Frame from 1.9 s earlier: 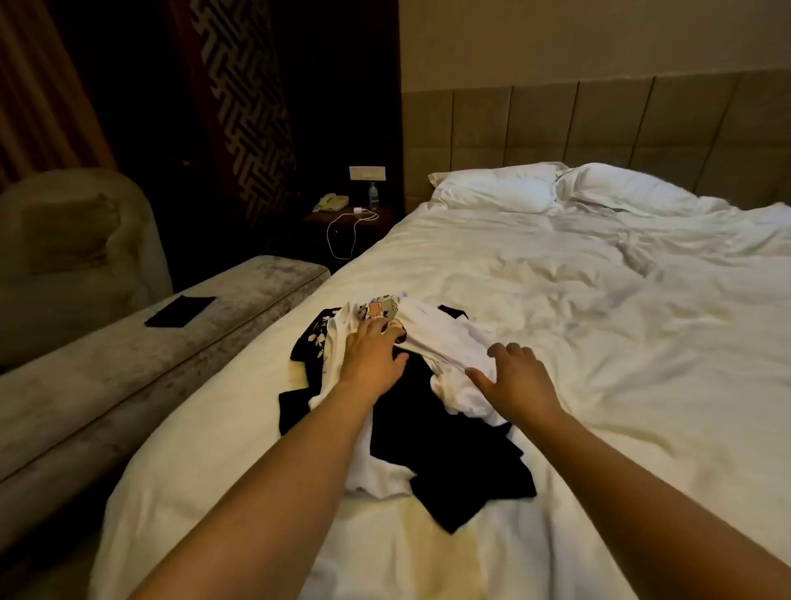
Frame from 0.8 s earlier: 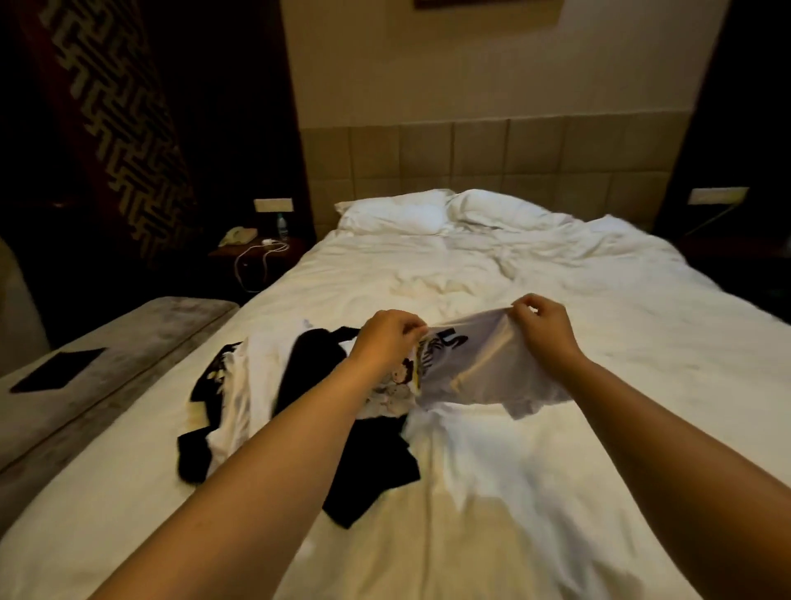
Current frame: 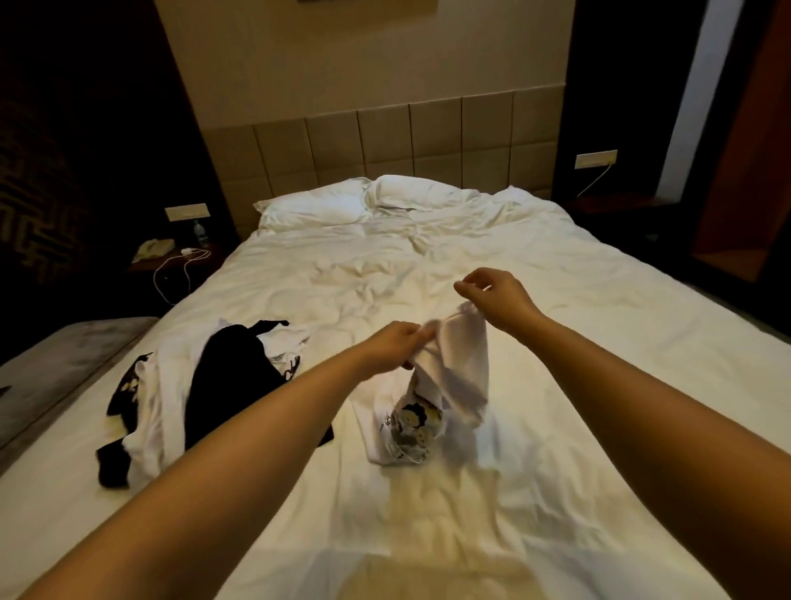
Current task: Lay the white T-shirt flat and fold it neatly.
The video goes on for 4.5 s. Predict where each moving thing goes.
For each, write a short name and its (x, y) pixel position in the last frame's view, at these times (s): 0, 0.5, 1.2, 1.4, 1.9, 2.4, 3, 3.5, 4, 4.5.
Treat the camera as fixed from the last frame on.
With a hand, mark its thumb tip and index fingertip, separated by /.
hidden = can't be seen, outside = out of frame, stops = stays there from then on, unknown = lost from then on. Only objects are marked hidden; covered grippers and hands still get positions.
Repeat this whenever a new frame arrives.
white printed T-shirt: (426, 396) (408, 394) (413, 414) (417, 409) (406, 398) (396, 400) (391, 402) (406, 328) (393, 259) (396, 314)
left hand: (440, 322)/(428, 355) (395, 295)/(404, 308) (420, 315)/(423, 322) (419, 329)/(411, 339) (396, 276)/(397, 286) (356, 275)/(359, 291) (323, 295)/(323, 307) (337, 262)/(306, 262) (233, 44)/(239, 53) (254, 134)/(262, 135)
right hand: (455, 284)/(460, 288) (414, 354)/(430, 347) (417, 330)/(405, 336) (430, 320)/(422, 328) (443, 360)/(449, 365) (471, 366)/(473, 361) (483, 348)/(469, 332) (478, 193)/(483, 194) (497, 17)/(499, 24) (501, 82)/(509, 100)

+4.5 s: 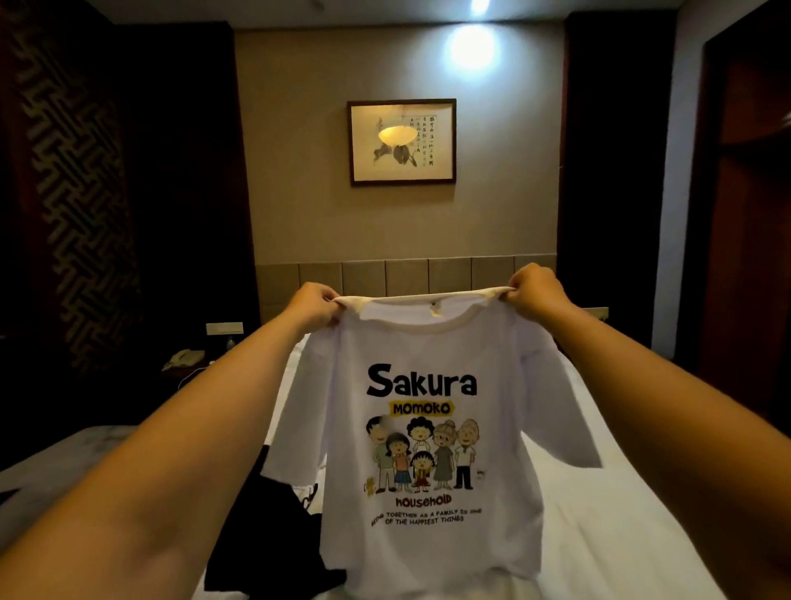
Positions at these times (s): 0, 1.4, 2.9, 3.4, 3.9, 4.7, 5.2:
white printed T-shirt: (426, 452) outside outside outside outside outside outside
left hand: (339, 311)/(344, 312) (336, 462)/(319, 478) (408, 532)/(409, 534) (526, 584)/(526, 586) (547, 578)/(549, 583) (575, 588)/(566, 583) (577, 560)/(573, 566)
right hand: (504, 294)/(511, 304) (494, 480)/(514, 482) (483, 548)/(512, 563) (540, 597)/outside (598, 595)/outside (623, 596)/(624, 584) (625, 590)/outside

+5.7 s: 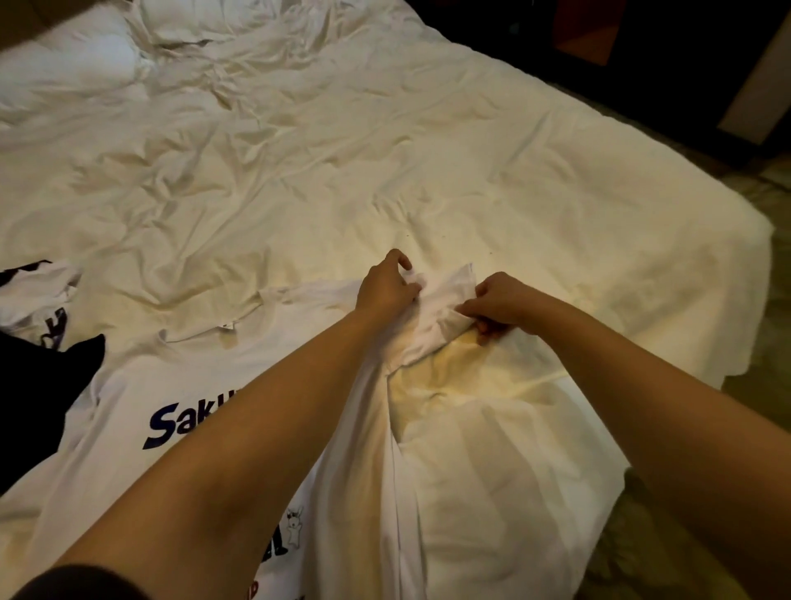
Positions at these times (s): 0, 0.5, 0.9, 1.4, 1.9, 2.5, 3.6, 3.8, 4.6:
white printed T-shirt: (303, 489) (272, 468) (290, 477) (251, 505) (246, 513) (277, 503) (234, 516) stops
left hand: (417, 284)/(408, 274) (486, 276)/(450, 289) (457, 262)/(450, 274) (348, 257)/(350, 263) (259, 332)/(263, 338) (304, 357)/(297, 327) outside outside/(1, 507) (20, 556)/(23, 523)
right hand: (459, 309)/(473, 315) (457, 338)/(476, 344) (464, 337)/(477, 337) (382, 314)/(393, 320) (267, 362)/(308, 367) (315, 352)/(328, 310) (43, 472)/(64, 433) (28, 502)/(48, 456) (42, 531)/(46, 519)

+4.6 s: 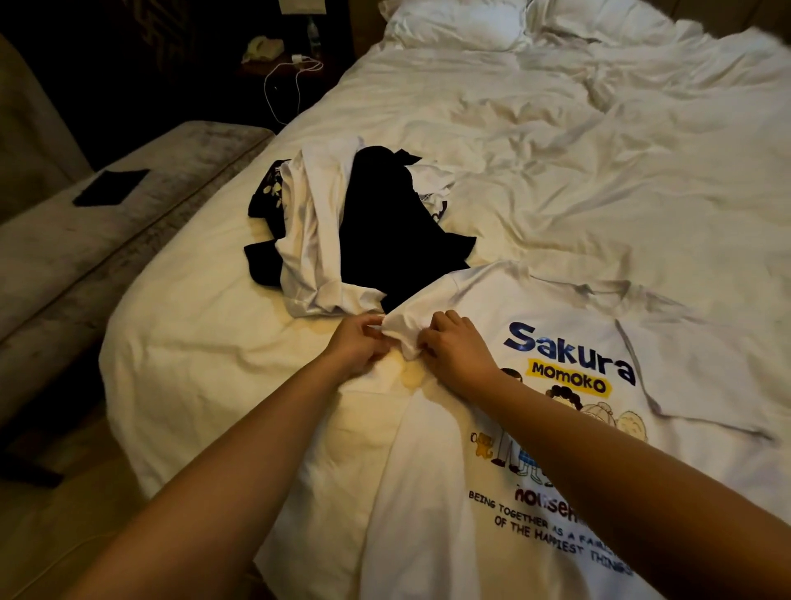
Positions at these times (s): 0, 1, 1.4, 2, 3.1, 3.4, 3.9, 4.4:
white printed T-shirt: (556, 445) (559, 442) (556, 444) (575, 435) (560, 445) (561, 447) (553, 451) (563, 476)
left hand: (383, 354)/(389, 334) (364, 299)/(343, 312) (346, 286)/(340, 308) (465, 216)/(456, 237) (464, 295)/(440, 299) (475, 302)/(467, 273) (493, 329)/(477, 291) (520, 408)/(520, 385)
right hand: (422, 351)/(423, 344) (398, 367)/(393, 357) (387, 373)/(390, 369) (444, 308)/(447, 324) (540, 335)/(556, 351) (548, 340)/(563, 346) (496, 350)/(517, 316) (563, 461)/(558, 400)

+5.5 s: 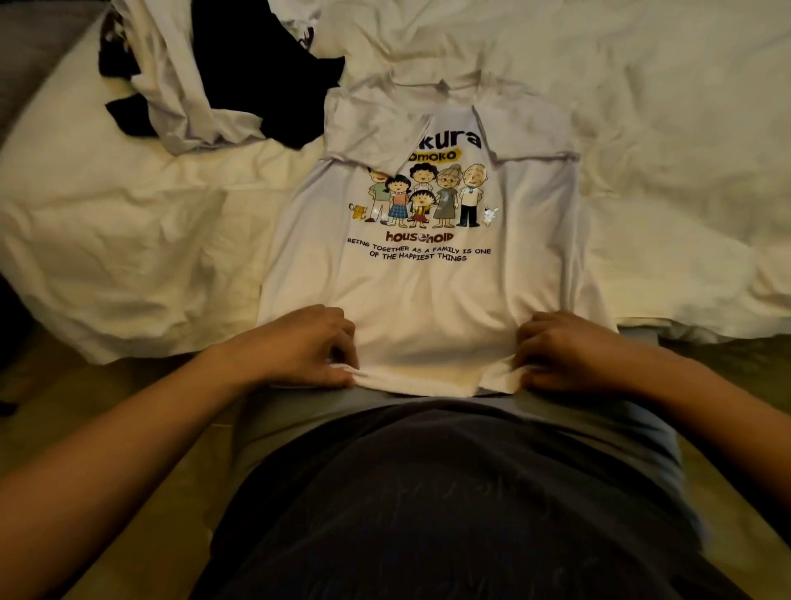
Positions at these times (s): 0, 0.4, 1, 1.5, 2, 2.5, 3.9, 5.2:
white printed T-shirt: (435, 235) (434, 218) (435, 186) (433, 190) (435, 167) (438, 158) (440, 134) (476, 131)
left hand: (362, 383)/(360, 370) (345, 306)/(345, 311) (365, 194)/(348, 204) (368, 200)/(356, 209) (372, 121)/(363, 132) (382, 81)/(373, 89) (451, 195)/(451, 195) (556, 64)/(551, 72)
right hand: (524, 381)/(519, 372) (531, 300)/(531, 307) (504, 192)/(514, 185) (491, 192)/(491, 197) (513, 127)/(506, 124) (504, 99)/(508, 89) (543, 178)/(567, 171) (570, 171)/(570, 181)

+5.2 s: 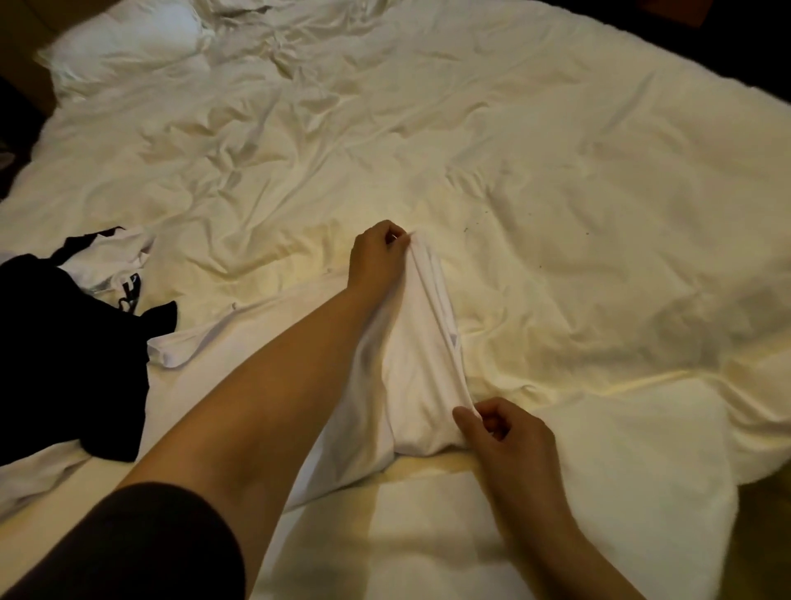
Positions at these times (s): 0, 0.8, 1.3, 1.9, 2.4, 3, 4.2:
white printed T-shirt: (328, 384) (330, 381) (333, 377) (305, 384) (304, 399) (293, 396) (287, 398)
left hand: (404, 236)/(403, 244) (420, 256)/(408, 263) (426, 244)/(418, 252) (406, 299)/(387, 260) (259, 445)/(243, 403) (157, 511)/(138, 501) (147, 517)/(130, 538)
right hand: (458, 411)/(464, 424) (462, 403)/(479, 428) (480, 389)/(477, 392) (429, 382)/(455, 347) (269, 396)/(282, 362) (157, 405)/(168, 370) (171, 362)/(174, 322)

